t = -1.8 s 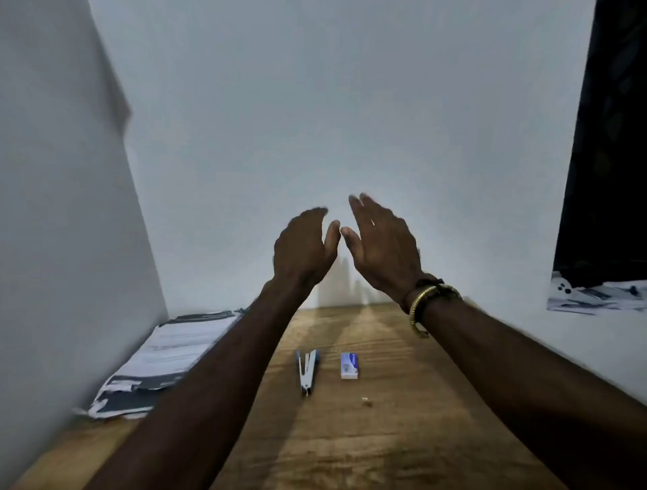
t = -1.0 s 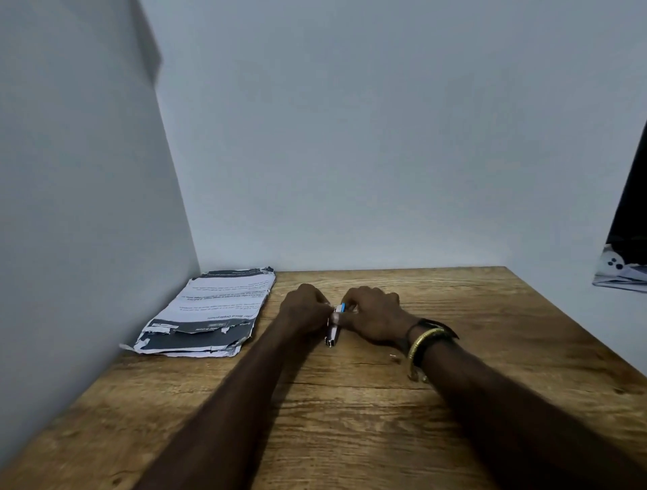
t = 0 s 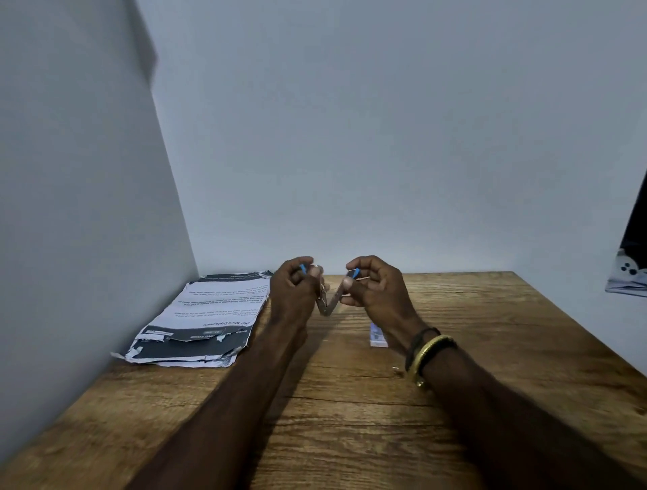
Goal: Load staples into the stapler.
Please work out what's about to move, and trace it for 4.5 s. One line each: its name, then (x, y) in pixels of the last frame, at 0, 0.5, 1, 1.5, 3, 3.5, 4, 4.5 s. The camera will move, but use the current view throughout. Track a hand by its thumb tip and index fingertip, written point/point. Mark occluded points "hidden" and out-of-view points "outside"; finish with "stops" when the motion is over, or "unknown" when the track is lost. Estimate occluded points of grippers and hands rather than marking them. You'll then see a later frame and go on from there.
silver stapler with blue tips: (328, 296) (321, 289) (323, 319) (322, 323) (341, 310) (339, 313) (335, 311) (334, 319)
left hand: (317, 271)/(313, 262) (306, 286)/(304, 279) (337, 284)/(350, 284) (341, 279)/(355, 299) (345, 318)/(342, 302) (343, 317)/(348, 304) (337, 315)/(340, 301) (331, 324)/(334, 312)
right hand: (344, 282)/(345, 270) (349, 285)/(354, 275) (353, 274)/(349, 285) (348, 276)/(348, 292) (365, 289)/(362, 288) (352, 295)/(360, 302) (355, 289)/(358, 298) (354, 323)/(361, 327)

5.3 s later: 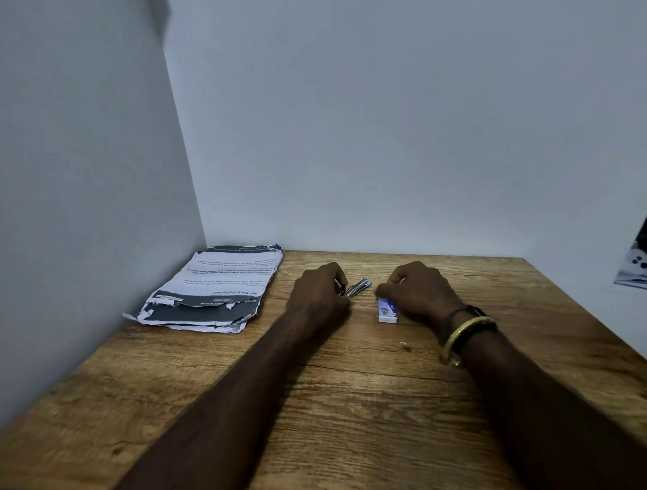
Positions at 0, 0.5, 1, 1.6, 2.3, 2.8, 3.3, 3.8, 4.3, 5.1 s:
silver stapler with blue tips: (353, 290) (337, 304) stops
small blue and white staple box: (387, 310) (390, 278) (366, 260) (353, 258) (348, 260) (353, 270) (352, 267) (343, 266) (351, 271) (343, 265)
left hand: (348, 301)/(346, 287) (355, 255)/(349, 253) (362, 257)/(348, 260) (348, 259)/(342, 263) (342, 260)/(338, 265) (346, 270)/(340, 273) (344, 269)/(338, 275) (336, 266)/(324, 269) (343, 269)/(334, 277) (335, 264)/(328, 269)
right hand: (376, 288)/(388, 293) (387, 265)/(394, 272) (367, 251)/(371, 261) (367, 254)/(368, 255) (371, 261)/(368, 262) (369, 272)/(368, 274) (373, 262)/(371, 266) (382, 263)/(381, 272) (373, 277)/(365, 271) (378, 301)/(373, 305)

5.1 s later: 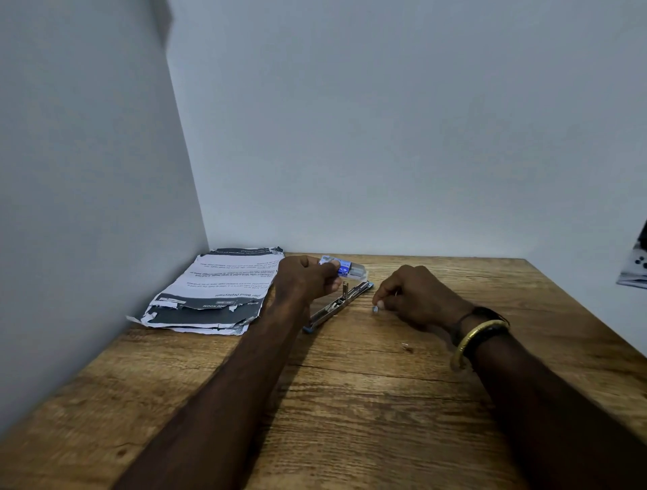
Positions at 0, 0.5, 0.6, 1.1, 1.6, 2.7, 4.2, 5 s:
silver stapler with blue tips: (339, 306) (339, 306) (339, 306) (339, 306) (339, 306) hidden (353, 291) (348, 297)
small blue and white staple box: (345, 268) (346, 269) (346, 270) (354, 275) (352, 270) (376, 278) hidden hidden
short strip of staples: (376, 309) (375, 311) (375, 311) (375, 311) (375, 311) (375, 311) (368, 312) (359, 307)
left hand: (336, 266)/(330, 272) (338, 269)/(329, 272) (337, 268)/(329, 270) (348, 274)/(339, 277) (346, 268)/(337, 266) (376, 285)/(359, 272) (354, 297)/(344, 293) (348, 299)/(342, 295)
right hand: (380, 303)/(375, 307) (377, 297)/(376, 297) (379, 295)/(378, 297) (369, 269)/(361, 267) (369, 273)/(369, 259) (369, 260)/(376, 271) (372, 309)/(372, 309) (362, 303)/(359, 308)

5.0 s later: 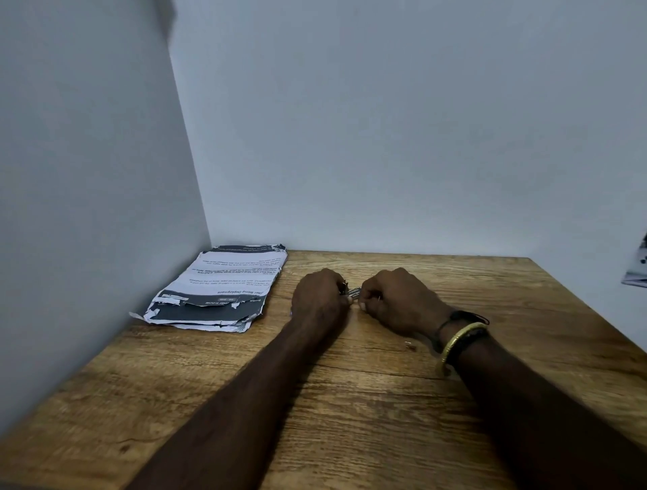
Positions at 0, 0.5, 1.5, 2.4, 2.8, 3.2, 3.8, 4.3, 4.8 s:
silver stapler with blue tips: (351, 295) (355, 296) (355, 296) (360, 297) (361, 297) (363, 299) (363, 301) stops
short strip of staples: (362, 305) (374, 290) hidden hidden hidden hidden hidden hidden hidden
left hand: (351, 297)/(345, 293) (352, 298)/(347, 293) (352, 297)/(348, 290) (359, 298)/(358, 290) (360, 300)/(360, 289) (359, 303)/(359, 294) (361, 304)/(357, 293) (364, 290)/(360, 284) (364, 301)/(372, 293)
right hand: (365, 301)/(362, 306) (377, 290)/(371, 288) (369, 315)/(364, 311) (376, 291)/(377, 289) (375, 290)/(375, 291) (379, 290)/(372, 285) (394, 291)/(382, 297) (391, 297)/(389, 300) (388, 297)/(386, 300)

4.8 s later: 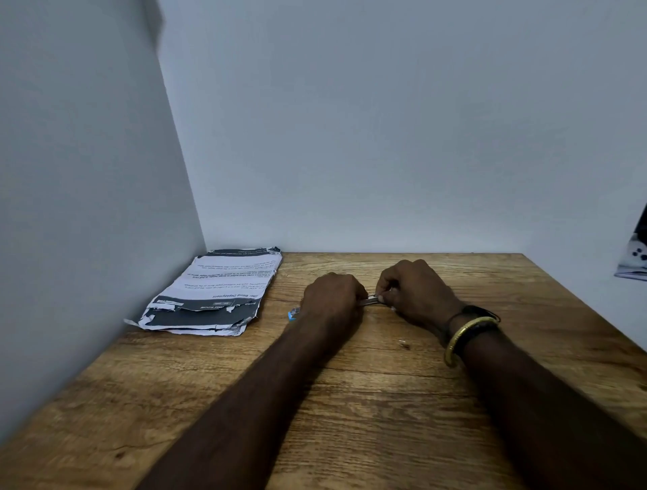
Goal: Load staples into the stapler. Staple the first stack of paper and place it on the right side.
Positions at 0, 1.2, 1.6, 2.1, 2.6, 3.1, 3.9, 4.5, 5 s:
silver stapler with blue tips: (362, 302) (339, 301) (346, 294) (354, 273) (354, 282) (355, 272) (363, 302) stops
left hand: (358, 301)/(367, 293) (352, 286)/(350, 274) (349, 272)/(343, 261) (351, 270)/(352, 268) (358, 263)/(355, 280) (353, 259)/(361, 275) (341, 263)/(343, 263) (248, 264)/(249, 256) (236, 264)/(239, 261)
right hand: (382, 297)/(381, 299) (366, 290)/(356, 257) (344, 314)/(349, 271) (356, 287)/(360, 262) (353, 294)/(356, 285) (360, 289)/(363, 279) (347, 272)/(347, 269) (263, 276)/(275, 267) (265, 269)/(271, 266)

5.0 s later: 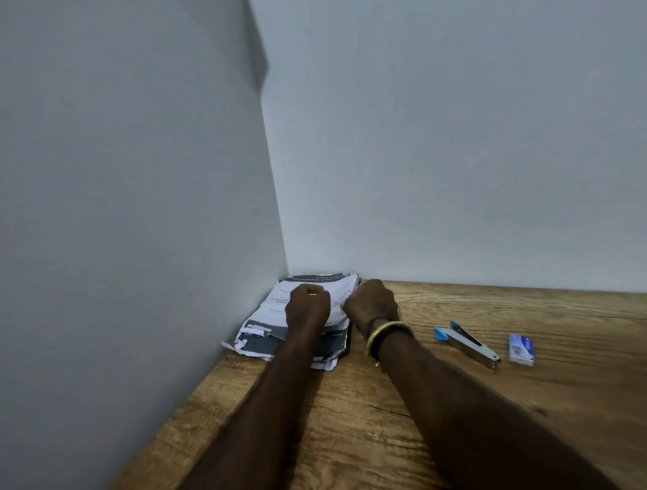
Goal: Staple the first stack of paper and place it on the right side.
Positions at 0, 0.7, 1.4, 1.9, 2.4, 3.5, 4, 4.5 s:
silver stapler with blue tips: (468, 345) (468, 345) (468, 345) (468, 345) (468, 345) (460, 333) (476, 319) (478, 329)
thin stack of printed sheets with torn dark borders: (303, 307) (324, 253) (448, 278) (482, 294) (492, 275) (427, 255) (433, 245) (451, 240)
left hand: (323, 293)/(326, 289) (314, 259)/(314, 254) (400, 280)/(402, 258) (435, 297)/(430, 282) (429, 261)/(423, 263) (417, 277)/(399, 284) (419, 276)/(408, 278) (431, 273)/(425, 276)
right hand: (351, 299)/(356, 295) (370, 270)/(372, 268) (503, 289)/(522, 275) (534, 299)/(531, 278) (534, 278)/(550, 260) (458, 338)/(469, 337) (467, 313)/(461, 312) (462, 299)/(453, 317)

